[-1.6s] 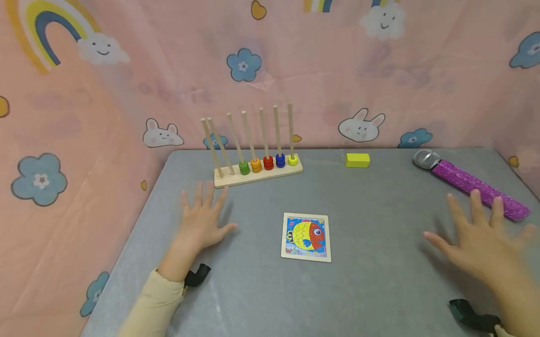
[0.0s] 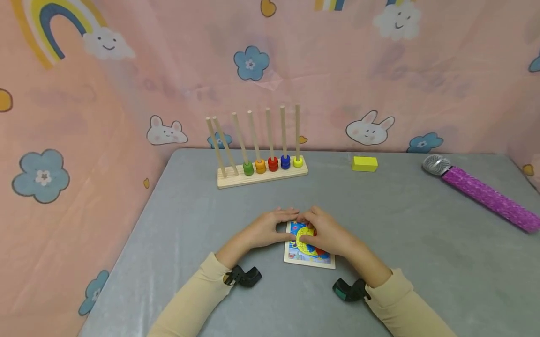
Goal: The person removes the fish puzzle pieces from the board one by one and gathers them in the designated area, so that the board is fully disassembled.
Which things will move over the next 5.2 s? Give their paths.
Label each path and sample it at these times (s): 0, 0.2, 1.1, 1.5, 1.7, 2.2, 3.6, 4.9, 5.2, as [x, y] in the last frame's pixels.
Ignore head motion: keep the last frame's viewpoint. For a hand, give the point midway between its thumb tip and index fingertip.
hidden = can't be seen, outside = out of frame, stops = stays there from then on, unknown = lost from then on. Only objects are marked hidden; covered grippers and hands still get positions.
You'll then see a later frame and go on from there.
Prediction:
blue corner puzzle piece with pink and yellow marks: [296, 227] [296, 228] [297, 226] [301, 225] [310, 220] [356, 209] [372, 208] stops
right hand: [305, 230] [305, 229] [306, 227] [308, 224] [319, 218] [363, 207] [377, 201] [315, 227] [315, 229]

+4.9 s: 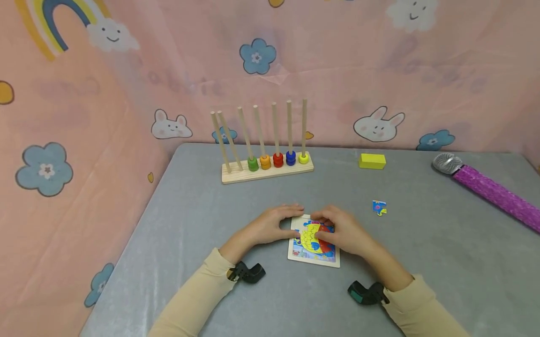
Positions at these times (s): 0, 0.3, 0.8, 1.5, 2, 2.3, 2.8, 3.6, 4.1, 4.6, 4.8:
yellow, red and blue edge puzzle piece: [314, 226] [314, 226] [314, 225] [314, 226] [315, 224] [323, 219] [360, 207] [407, 207] stops
right hand: [320, 225] [320, 227] [321, 227] [320, 225] [322, 222] [330, 218] [366, 206] [414, 205] [413, 208] [414, 203] [405, 201]

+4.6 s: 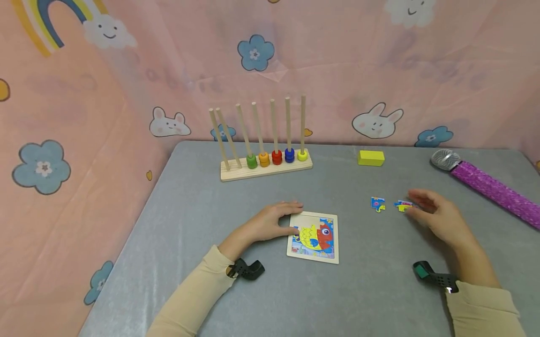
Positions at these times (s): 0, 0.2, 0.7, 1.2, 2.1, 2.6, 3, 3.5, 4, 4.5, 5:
blue and red corner puzzle piece with fish eye: [327, 226] [327, 226] [327, 226] [327, 226] [327, 226] [327, 226] [327, 226] [328, 225] [327, 225] [330, 223] [351, 212]
right hand: [412, 199] [403, 198] [371, 204] [343, 216] [329, 230] [330, 232] [330, 232] [331, 225] [331, 225] [335, 221] [355, 210]

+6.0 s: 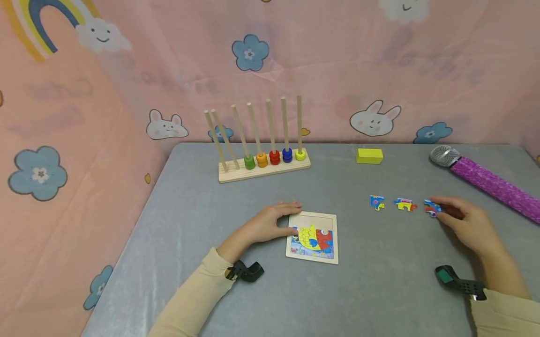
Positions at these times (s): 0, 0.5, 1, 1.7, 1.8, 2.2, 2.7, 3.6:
right hand: [436, 205] [441, 204] [433, 198] [355, 215] [344, 218] [312, 228] [305, 234] [305, 233]

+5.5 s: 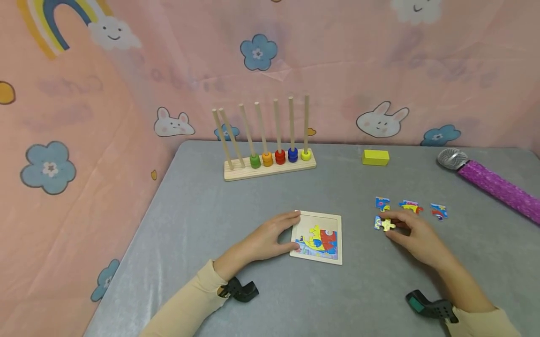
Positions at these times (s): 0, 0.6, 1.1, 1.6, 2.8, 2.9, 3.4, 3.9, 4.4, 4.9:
right hand: [387, 223] [389, 222] [391, 217] [372, 220] [325, 232] stops

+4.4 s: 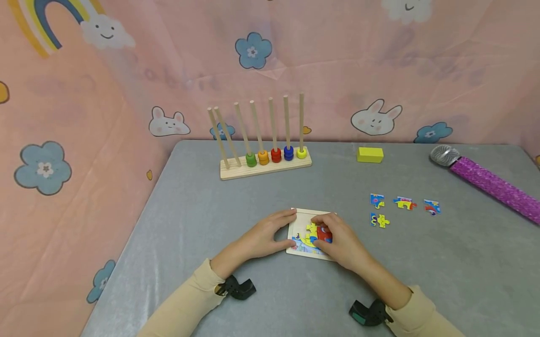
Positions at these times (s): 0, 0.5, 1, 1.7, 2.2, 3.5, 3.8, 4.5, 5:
yellow fish-body puzzle piece with blue fin: [313, 232] [313, 231] [319, 227] [381, 222] [408, 225] stops
right hand: [320, 231] [320, 230] [328, 223] [387, 218] [414, 220] [415, 218] [403, 222] [350, 227] [329, 234]

